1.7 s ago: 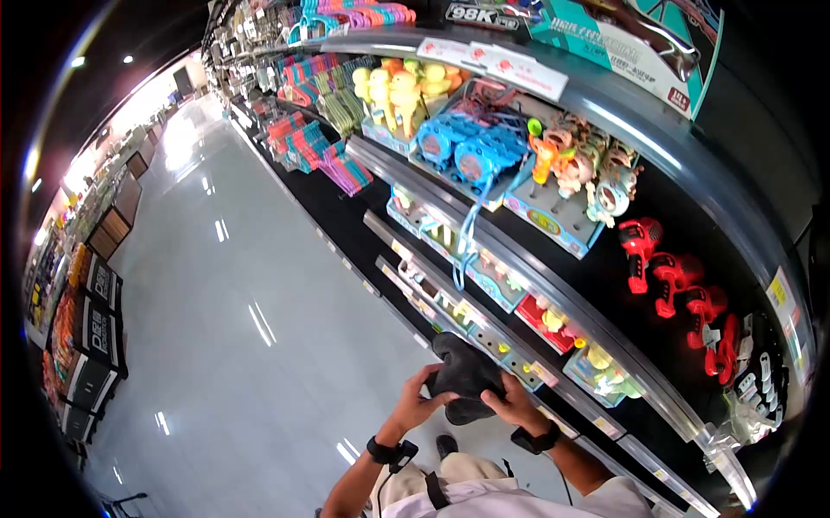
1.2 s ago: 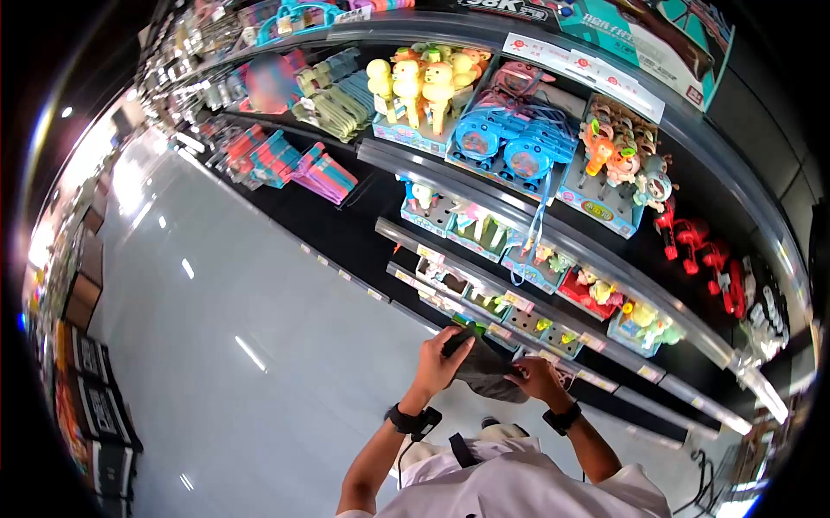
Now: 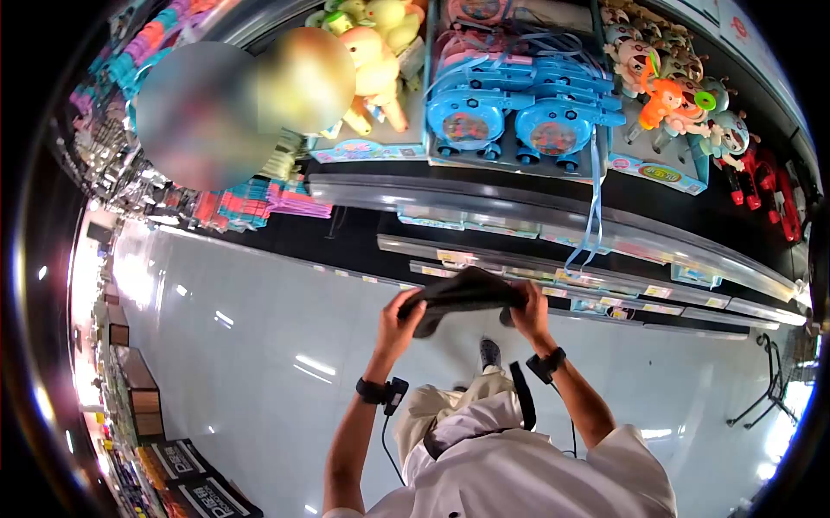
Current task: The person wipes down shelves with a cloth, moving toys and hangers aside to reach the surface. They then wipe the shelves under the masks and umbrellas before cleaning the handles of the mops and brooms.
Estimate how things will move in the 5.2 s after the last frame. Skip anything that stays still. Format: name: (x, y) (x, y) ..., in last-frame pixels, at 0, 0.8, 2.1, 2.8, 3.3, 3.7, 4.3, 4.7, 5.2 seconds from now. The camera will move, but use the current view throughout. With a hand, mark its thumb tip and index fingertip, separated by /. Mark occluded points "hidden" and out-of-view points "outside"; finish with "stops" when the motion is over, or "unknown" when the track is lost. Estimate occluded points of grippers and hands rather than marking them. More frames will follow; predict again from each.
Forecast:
purple and gray cleaning cloth: (464, 294) (421, 238) (644, 279) (606, 273) (464, 249) (426, 244) (379, 230) (395, 211) (415, 184)
left hand: (425, 301)/(423, 289) (379, 238)/(377, 219) (608, 272)/(611, 266) (562, 263)/(564, 257) (420, 243)/(422, 235) (391, 233)/(393, 227) (382, 208)/(381, 189) (345, 247)/(349, 240) (302, 327)/(305, 324)
right hand: (512, 298)/(514, 286) (413, 255)/(409, 233) (648, 292)/(650, 273) (604, 282)/(608, 267) (473, 255)/(472, 246) (424, 248)/(426, 240) (372, 226)/(372, 208) (388, 196)/(397, 177) (404, 166)/(415, 162)

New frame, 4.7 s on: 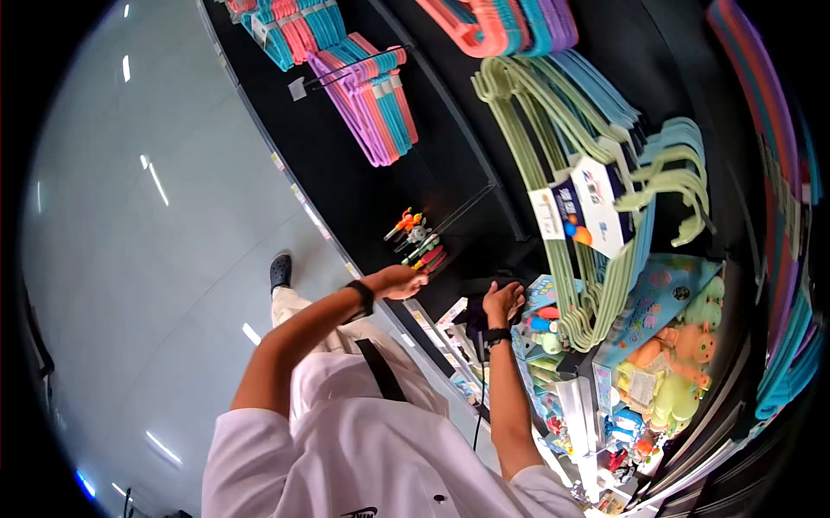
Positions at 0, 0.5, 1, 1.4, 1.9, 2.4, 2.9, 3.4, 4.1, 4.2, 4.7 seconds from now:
purple and gray cleaning cloth: (486, 300) (510, 282) (530, 269) (528, 274) (493, 257) (448, 294) (451, 269) (484, 273) (457, 264) (454, 266) (429, 292)
left hand: (416, 286)/(424, 280) (259, 296)/(262, 290) (219, 324)/(221, 318) (213, 331)/(214, 326) (216, 300)/(218, 296) (282, 262)/(286, 258) (323, 286)/(326, 282) (324, 293)/(327, 290) (326, 289)/(329, 286) (328, 287)/(330, 284) (333, 304)/(337, 300)
right hand: (494, 282)/(518, 280) (520, 259)/(528, 267) (540, 252)/(546, 255) (540, 257)/(545, 257) (485, 253)/(493, 253) (467, 289)/(472, 291) (458, 254)/(474, 257) (493, 260)/(497, 268) (470, 247)/(480, 259) (464, 248)/(477, 260) (435, 272)/(448, 284)

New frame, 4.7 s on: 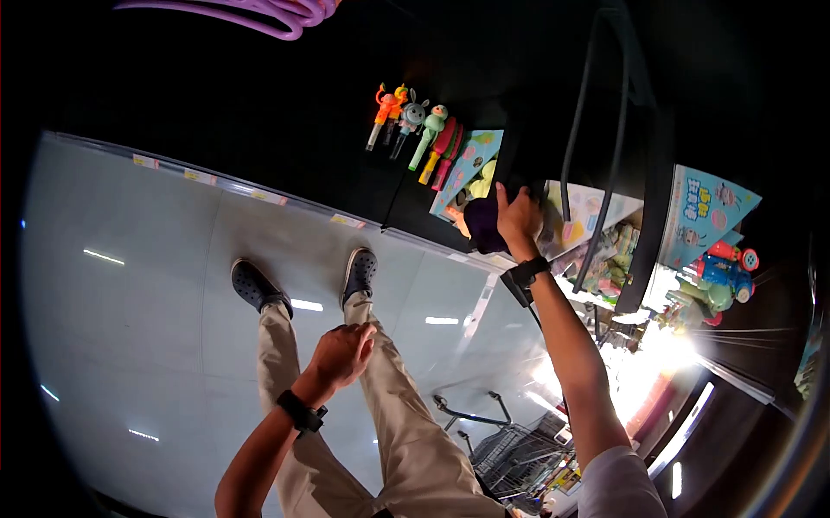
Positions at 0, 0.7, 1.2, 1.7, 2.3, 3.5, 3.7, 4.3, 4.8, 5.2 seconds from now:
purple and gray cleaning cloth: (499, 218) (421, 485) (297, 467) hidden hidden hidden hidden hidden (338, 297) (283, 155)
left hand: (369, 339)/(370, 328) (372, 482)/(381, 470) (232, 510)/(224, 501) unknown
right hand: (497, 182)/(521, 190) (460, 489)/(456, 442) (401, 427)/(386, 410) outside outside/(598, 481) unknown

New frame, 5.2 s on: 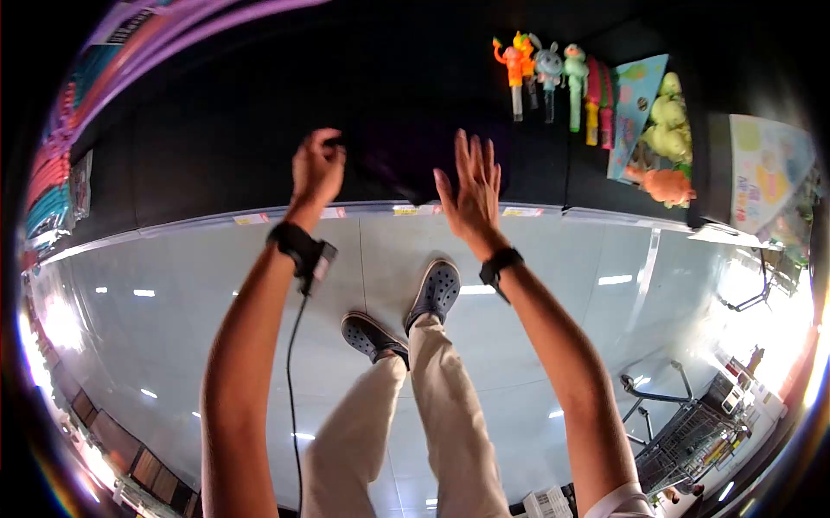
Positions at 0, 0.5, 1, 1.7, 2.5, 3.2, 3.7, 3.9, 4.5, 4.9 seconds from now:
purple and gray cleaning cloth: (418, 158) (426, 134) (425, 57) (411, 145) (344, 58) (356, 135) (366, 150) (374, 143) (396, 135) (370, 136)
left hand: (343, 141)/(336, 130) (400, 144)/(401, 109) unknown
right hand: (441, 173)/(466, 132) (411, 139)/(413, 108) (401, 55)/(407, 31) (390, 167)/(407, 125) (318, 70)/(327, 39) (325, 177)/(334, 125) (343, 185)/(341, 146) (364, 168)/(353, 136) (361, 150)/(368, 123) (355, 156)/(349, 119)

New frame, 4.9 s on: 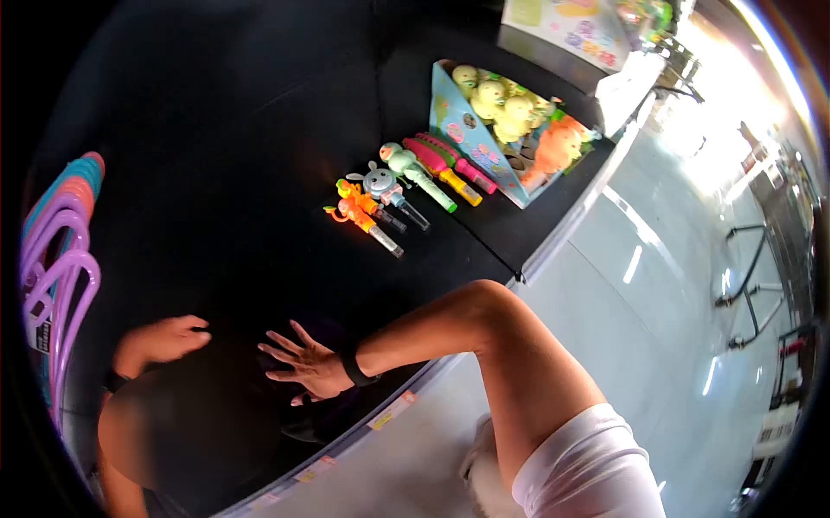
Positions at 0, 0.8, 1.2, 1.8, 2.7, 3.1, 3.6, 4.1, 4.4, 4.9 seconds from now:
purple and gray cleaning cloth: (296, 376) (245, 413) (231, 415) (200, 377) (219, 444) (225, 449) (177, 416) (175, 428) (173, 436) (172, 447)
left hand: (209, 342)/(204, 327) (241, 426)/(209, 379) (235, 419)/(197, 380) (195, 376)/(174, 352) (232, 470)/(209, 437) (240, 484)/(210, 445) (185, 435)/(163, 398) (171, 415)/(153, 381) (186, 462)/(167, 425) (186, 478)/(172, 448)
right hand: (297, 403)/(266, 372) (233, 420)/(212, 392) (243, 422)/(214, 397) (201, 385)/(187, 361) (230, 474)/(214, 438) (236, 484)/(213, 449) (183, 437)/(168, 403) (170, 417)/(163, 383) (182, 464)/(168, 429) (186, 491)/(174, 455)

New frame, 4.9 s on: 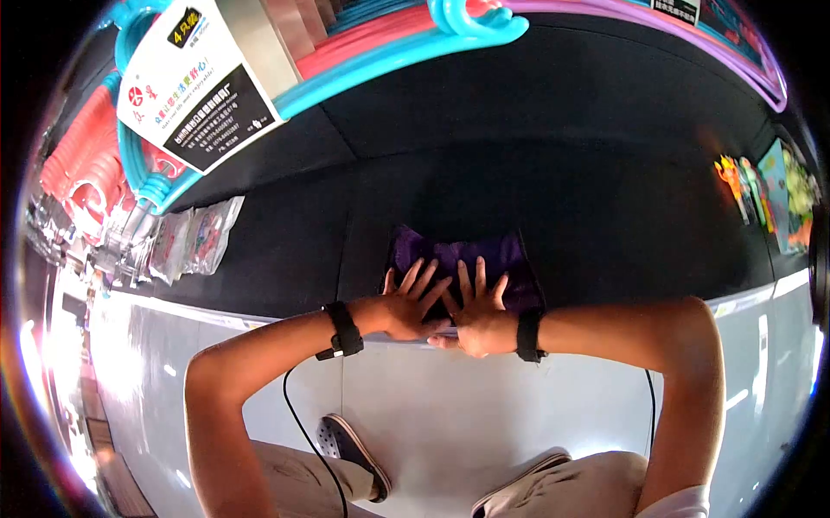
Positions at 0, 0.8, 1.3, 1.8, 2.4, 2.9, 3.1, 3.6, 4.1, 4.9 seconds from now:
purple and gray cleaning cloth: (462, 275) (388, 203) (352, 264) (331, 274) (306, 194) (275, 282) (265, 285) (284, 296) (97, 362) hidden
left hand: (446, 322)/(442, 275) (383, 194)/(380, 169) (347, 295)/(346, 259) (325, 296)/(323, 265) (301, 203)/(301, 183) (266, 310)/(268, 281) (261, 314)/(260, 286) (260, 281)/(260, 269) (76, 345)/(82, 321) unknown

